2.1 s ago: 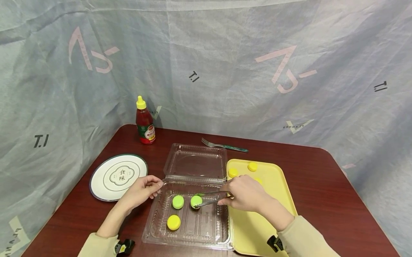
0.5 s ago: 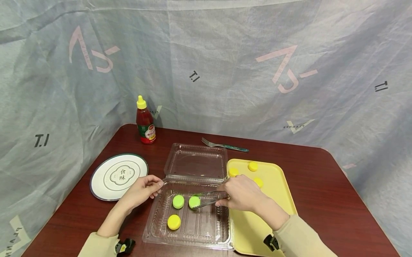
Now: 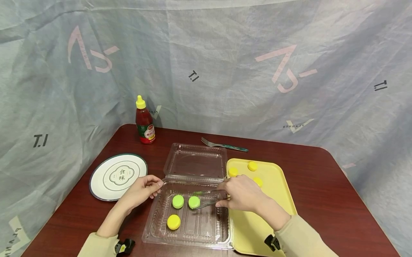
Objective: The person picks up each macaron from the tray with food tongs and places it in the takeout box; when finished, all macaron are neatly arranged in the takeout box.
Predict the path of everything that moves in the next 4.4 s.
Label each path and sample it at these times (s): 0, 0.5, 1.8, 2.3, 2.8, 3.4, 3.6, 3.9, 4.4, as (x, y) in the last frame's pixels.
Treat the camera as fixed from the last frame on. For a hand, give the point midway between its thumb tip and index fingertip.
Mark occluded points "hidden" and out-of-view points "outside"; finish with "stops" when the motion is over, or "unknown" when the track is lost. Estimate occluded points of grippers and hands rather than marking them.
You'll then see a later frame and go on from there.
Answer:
metal food tongs: (212, 198) (218, 194) (259, 173) (269, 176) (274, 181) stops
right hand: (221, 200) (226, 196) (269, 178) (279, 181) (283, 186) stops

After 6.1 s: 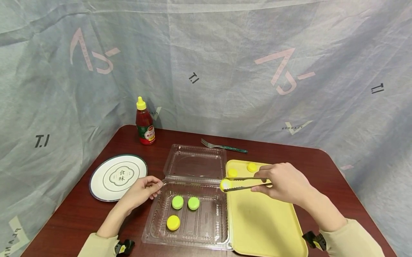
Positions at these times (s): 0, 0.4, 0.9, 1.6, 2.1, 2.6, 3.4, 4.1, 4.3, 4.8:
metal food tongs: (245, 183) (233, 189) (223, 197) (213, 209) (210, 214) (209, 214) (209, 214) (210, 213) (212, 211) (217, 203)
yellow macaron: (226, 185) (214, 192) (205, 201) (195, 215) (192, 220) (191, 222) stops
right hand: (255, 187) (244, 192) (233, 199) (221, 208) (221, 215) (220, 218) (221, 219) (220, 215) (221, 212) (226, 203)

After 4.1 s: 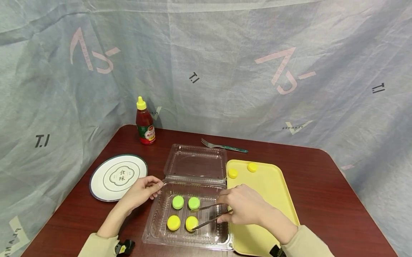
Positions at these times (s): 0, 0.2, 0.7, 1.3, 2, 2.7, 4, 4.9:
metal food tongs: (210, 213) (212, 211) (218, 203) (229, 186) (247, 171) (253, 171) (249, 172) (247, 172)
right hand: (221, 215) (221, 212) (227, 203) (238, 189) (252, 175) (260, 175) (257, 178) (258, 178)

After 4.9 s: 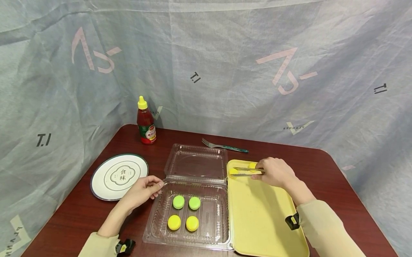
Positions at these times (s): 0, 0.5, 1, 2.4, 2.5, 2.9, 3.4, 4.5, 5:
metal food tongs: (248, 172) (248, 171) (249, 171) (242, 176) (239, 179) (233, 188) (229, 196) (225, 200) (225, 199)
yellow macaron: (234, 172) (234, 172) (236, 172) (223, 179) (221, 182) (214, 192) (212, 200) (210, 204) (210, 204)
right hand: (259, 178) (261, 176) (262, 176) (252, 181) (250, 184) (244, 193) (241, 200) (238, 204) (238, 205)

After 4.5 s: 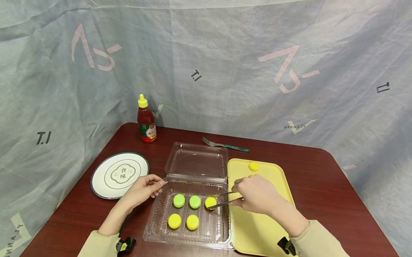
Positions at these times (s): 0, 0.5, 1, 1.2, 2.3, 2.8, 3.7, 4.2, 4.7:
metal food tongs: (225, 198) (225, 198) (225, 198) (225, 198) (240, 181) (253, 166) (269, 162) (270, 164) (270, 165)
right hand: (239, 203) (238, 204) (238, 203) (238, 203) (246, 183) (262, 169) (278, 165) stops

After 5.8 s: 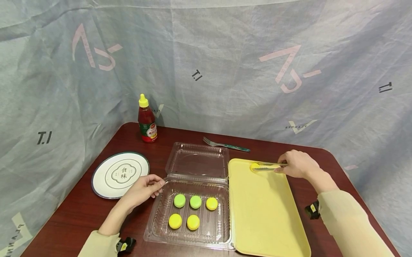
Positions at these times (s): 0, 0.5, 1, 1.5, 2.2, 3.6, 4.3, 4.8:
metal food tongs: (270, 167) (270, 167) (265, 170) (254, 180) (240, 198) (228, 215) stops
yellow macaron: (255, 167) (254, 167) (247, 171) (235, 183) (221, 203) (212, 223) stops
right hand: (278, 169) (278, 169) (275, 174) (267, 184) (251, 199) (242, 218) stops

